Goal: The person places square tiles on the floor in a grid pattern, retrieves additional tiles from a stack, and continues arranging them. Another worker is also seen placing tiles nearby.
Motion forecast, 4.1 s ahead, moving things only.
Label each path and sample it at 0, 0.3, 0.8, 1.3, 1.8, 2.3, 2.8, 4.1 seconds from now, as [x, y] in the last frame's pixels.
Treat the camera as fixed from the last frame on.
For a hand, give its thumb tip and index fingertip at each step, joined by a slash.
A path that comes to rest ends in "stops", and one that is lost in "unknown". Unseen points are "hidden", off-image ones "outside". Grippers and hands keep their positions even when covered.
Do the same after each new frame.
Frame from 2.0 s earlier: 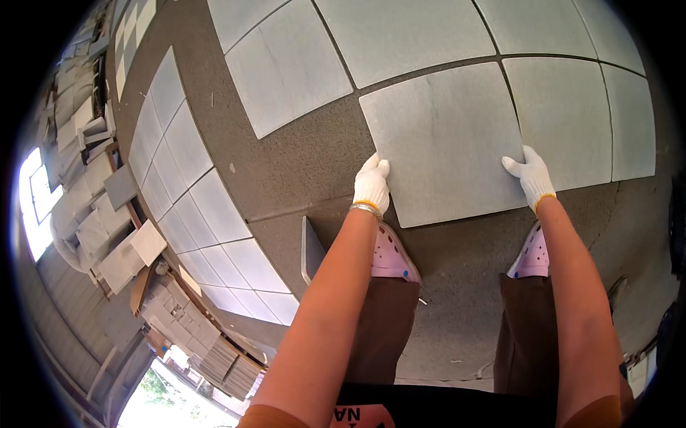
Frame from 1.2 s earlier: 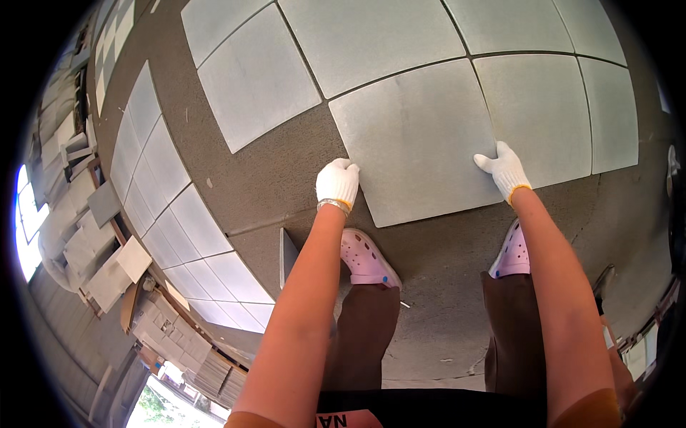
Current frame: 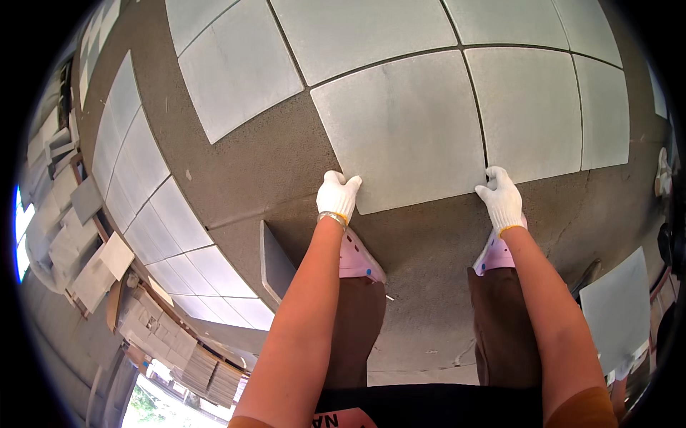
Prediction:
light grey square tile: [277, 266] [277, 266] [277, 266] [285, 274] [275, 276] [195, 345] outside [281, 187]
left hand: [358, 182]/[343, 184] [357, 181]/[342, 183] [350, 195]/[329, 184] [330, 321]/[286, 300] [292, 327]/[283, 308] [198, 384]/[202, 370] outside [220, 170]/[235, 175]
right hand: [482, 189]/[491, 172] [482, 187]/[490, 174] [486, 201]/[495, 179] [469, 267]/[475, 245] [456, 297]/[460, 269] [348, 330]/[361, 298] outside/[262, 374] [312, 241]/[327, 220]

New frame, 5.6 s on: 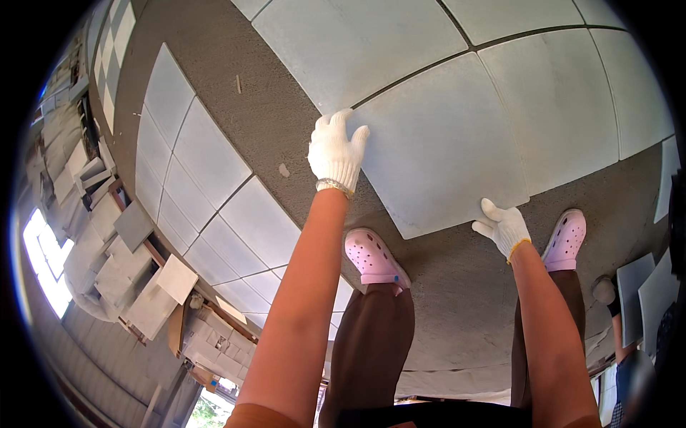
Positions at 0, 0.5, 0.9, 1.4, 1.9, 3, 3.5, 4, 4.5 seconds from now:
left hand: [365, 130]/[347, 118] [370, 127]/[349, 109] [367, 130]/[349, 110] [366, 130]/[349, 110] [357, 219]/[337, 202] [269, 399]/[269, 384] [261, 414]/[260, 397] [266, 416]/[271, 399] outside
right hand: [485, 201]/[485, 202] [483, 198]/[486, 207] [479, 199]/[483, 209] [479, 204]/[493, 219] [492, 240]/[507, 253] outside outside outside outside

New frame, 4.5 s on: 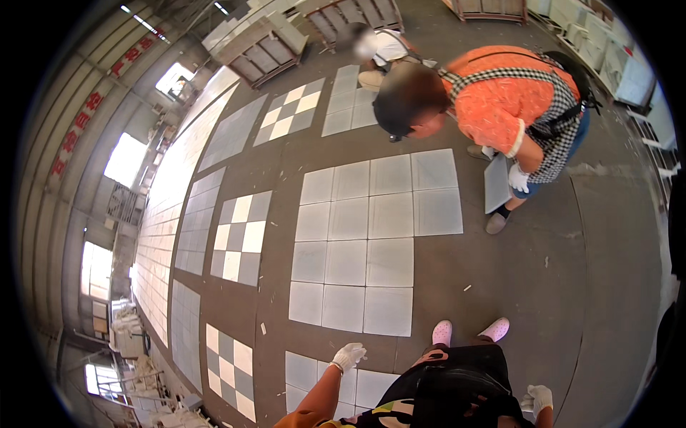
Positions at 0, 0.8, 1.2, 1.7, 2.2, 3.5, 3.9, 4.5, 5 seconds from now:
left hand: [365, 351]/[364, 347] [465, 336]/[456, 327] [453, 354]/[445, 346] [504, 317]/[495, 310] [518, 298]/[506, 293] [549, 253]/[547, 252] [622, 263]/[621, 260] [643, 275]/[639, 272] unknown
right hand: [530, 388]/[530, 391] [561, 388]/[556, 391] [597, 353]/[593, 357] [618, 336]/[615, 335] [616, 317]/[614, 319] [601, 384]/[597, 389] [556, 410]/[554, 409] unknown

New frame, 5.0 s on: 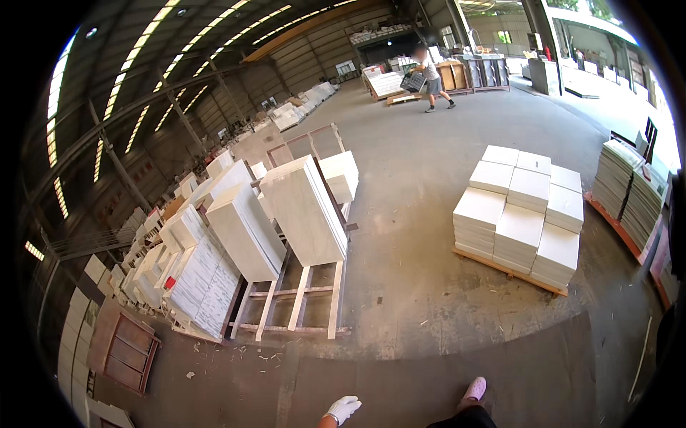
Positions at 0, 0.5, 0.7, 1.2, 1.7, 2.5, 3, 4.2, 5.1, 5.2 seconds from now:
left hand: [361, 404]/[359, 401] [360, 362]/[360, 364] [360, 333]/[361, 338] [356, 202]/[353, 207] [367, 203]/[367, 209] [407, 140]/[406, 144] [418, 130]/[417, 134] [464, 101]/[463, 104] [488, 92]/[486, 95] [489, 91]/[488, 94]
right hand: outside [494, 278]/[495, 282] [467, 229]/[469, 233] [473, 249]/[470, 251] [445, 150]/[446, 150] [465, 138]/[466, 140] [478, 123]/[479, 125] [500, 115]/[500, 116] [520, 88]/[521, 90] [520, 92]/[520, 94]

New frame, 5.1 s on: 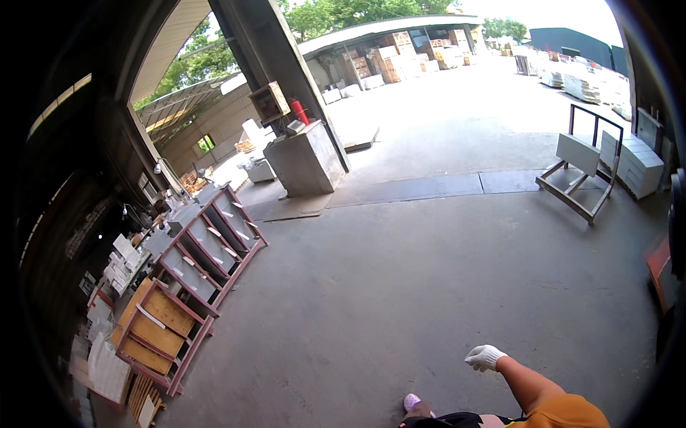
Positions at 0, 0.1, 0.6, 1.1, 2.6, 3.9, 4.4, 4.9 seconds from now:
left hand: outside outside [318, 306]/[316, 308] [304, 323]/[308, 332] [260, 182]/[260, 185] [228, 182]/[227, 185] [225, 188]/[224, 191] [217, 196]/[218, 199]
right hand: [467, 360]/[468, 362] [475, 372]/[478, 378] [447, 308]/[448, 313] [350, 208]/[352, 210] [317, 187]/[318, 188] [265, 186]/[266, 187] [226, 195]/[226, 197] [228, 201]/[228, 202]

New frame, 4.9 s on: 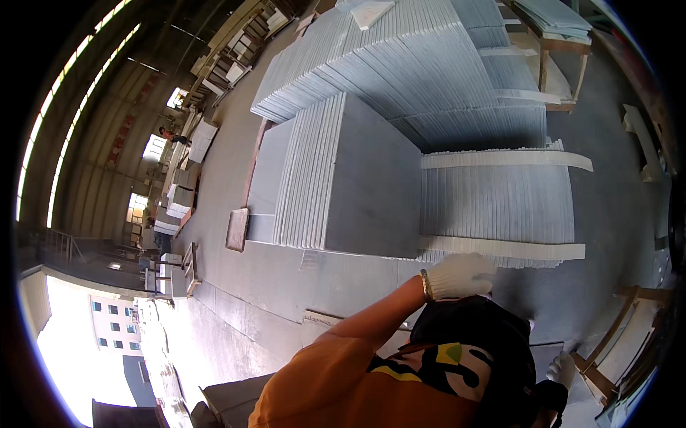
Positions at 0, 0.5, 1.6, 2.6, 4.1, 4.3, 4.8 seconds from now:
grey square tile: hidden [464, 41] [464, 41] [464, 41] [459, 48] [460, 49] [498, 34]
left hand: [491, 287]/[488, 277] [523, 279]/[510, 266] [363, 260]/[352, 265] [411, 202]/[382, 204] [443, 32]/[419, 65] [446, 35]/[424, 69] [515, 26]/[491, 53]
right hand: [564, 352]/[564, 352] [609, 258]/[606, 256] [606, 177]/[602, 179] [554, 106]/[548, 106] outside outside outside

